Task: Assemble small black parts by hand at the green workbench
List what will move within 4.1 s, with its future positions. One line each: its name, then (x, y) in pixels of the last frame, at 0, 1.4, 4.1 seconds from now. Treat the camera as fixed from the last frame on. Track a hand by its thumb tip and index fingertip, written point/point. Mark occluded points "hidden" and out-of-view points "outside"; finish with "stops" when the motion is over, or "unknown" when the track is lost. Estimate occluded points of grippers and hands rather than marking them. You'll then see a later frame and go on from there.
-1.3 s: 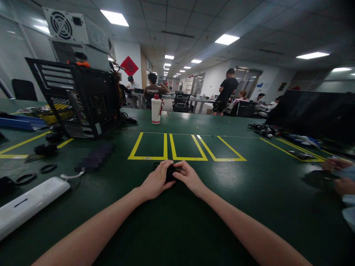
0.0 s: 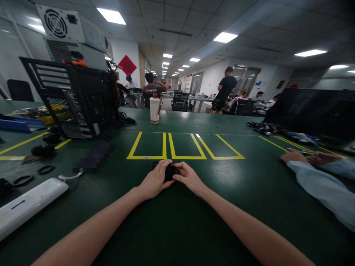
black camera body: (168, 173) (151, 192) (113, 218)
black lens ring: (174, 171) (175, 196) (187, 197)
left hand: (173, 181)/(173, 162) (152, 203)/(160, 178) (120, 218)/(134, 199)
right hand: (175, 177)/(174, 167) (175, 204)/(173, 182) (182, 201)/(178, 194)

